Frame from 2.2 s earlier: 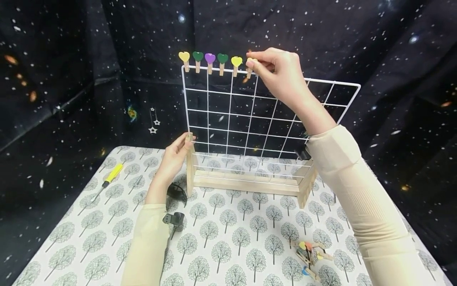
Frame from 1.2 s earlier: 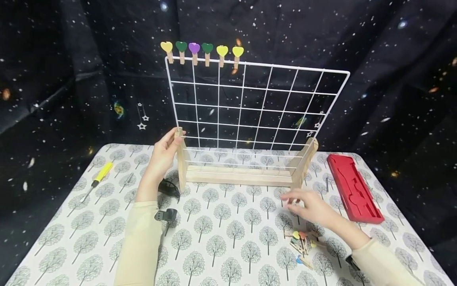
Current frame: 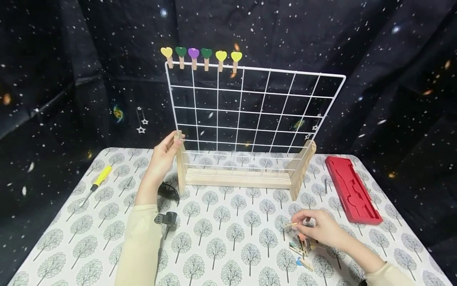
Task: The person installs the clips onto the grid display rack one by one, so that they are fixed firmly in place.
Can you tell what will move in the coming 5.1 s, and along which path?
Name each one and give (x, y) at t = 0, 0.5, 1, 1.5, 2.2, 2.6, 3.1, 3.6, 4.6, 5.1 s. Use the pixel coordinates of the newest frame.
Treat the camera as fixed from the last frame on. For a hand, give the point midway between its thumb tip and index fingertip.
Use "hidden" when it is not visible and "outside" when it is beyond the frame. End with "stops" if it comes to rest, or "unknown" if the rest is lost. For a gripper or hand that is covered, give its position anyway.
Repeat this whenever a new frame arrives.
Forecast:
yellow heart clip: (293, 225) (275, 170) (262, 81) (252, 55) (248, 63) stops
right hand: (288, 223) (270, 169) (260, 77) (249, 50) (243, 59) (245, 57) (267, 110) (283, 204) (294, 234) (291, 229)

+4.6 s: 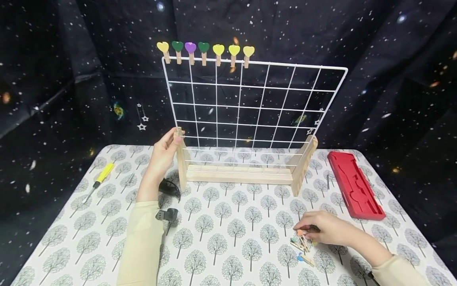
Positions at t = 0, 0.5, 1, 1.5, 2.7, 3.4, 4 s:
orange heart clip: (301, 234) (299, 230) (291, 201) (270, 137) (257, 63) (254, 59) (254, 55)
right hand: (295, 230) (292, 226) (284, 199) (266, 137) (255, 63) (254, 60) (252, 58)

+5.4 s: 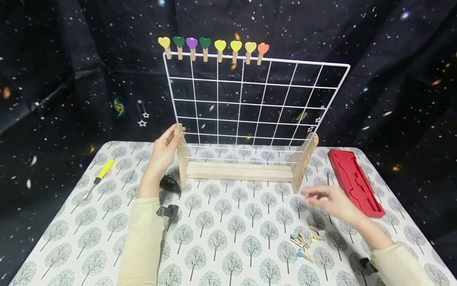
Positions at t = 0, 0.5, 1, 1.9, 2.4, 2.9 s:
white heart clip: (318, 231) (318, 230) (317, 228) (301, 188) (291, 112) (279, 48)
right hand: (299, 194) (314, 227) (313, 227) (297, 186) (295, 107) (282, 43)

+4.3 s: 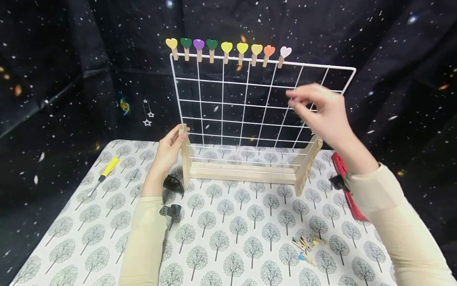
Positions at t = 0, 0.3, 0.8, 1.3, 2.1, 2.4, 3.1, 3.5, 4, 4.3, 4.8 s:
yellow heart clip: (319, 241) (319, 241) (319, 241) (318, 239) (304, 218) (297, 180) (314, 76) (306, 53) (297, 57) stops
right hand: (286, 102) (283, 165) (304, 226) (309, 238) (297, 212) (292, 178) (310, 75) (301, 52) (291, 55) (290, 54) (299, 61)

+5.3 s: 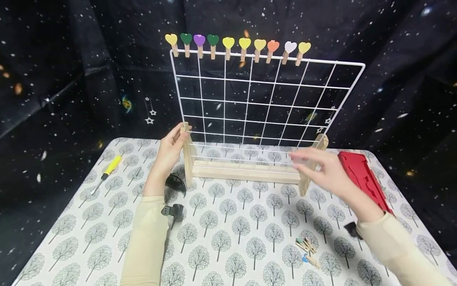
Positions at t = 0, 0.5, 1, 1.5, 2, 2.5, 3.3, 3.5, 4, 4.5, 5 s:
pink heart clip: (309, 244) (309, 244) (309, 244) (313, 239) (313, 226) (303, 171) (333, 48) (325, 49) (318, 55) stops
right hand: (289, 162) (303, 235) (303, 238) (306, 241) (305, 225) (296, 172) (324, 50) (321, 47) (311, 52) (312, 53) (322, 70)

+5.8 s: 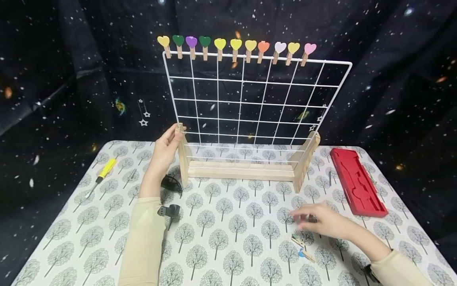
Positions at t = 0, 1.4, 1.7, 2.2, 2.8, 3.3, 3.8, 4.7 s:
teal heart clip: (298, 240) (301, 240) (304, 213) (315, 122) (327, 52) stops
right hand: (288, 218) (295, 238) (297, 214) (311, 118) (328, 48) (323, 52) (330, 64) (295, 221)

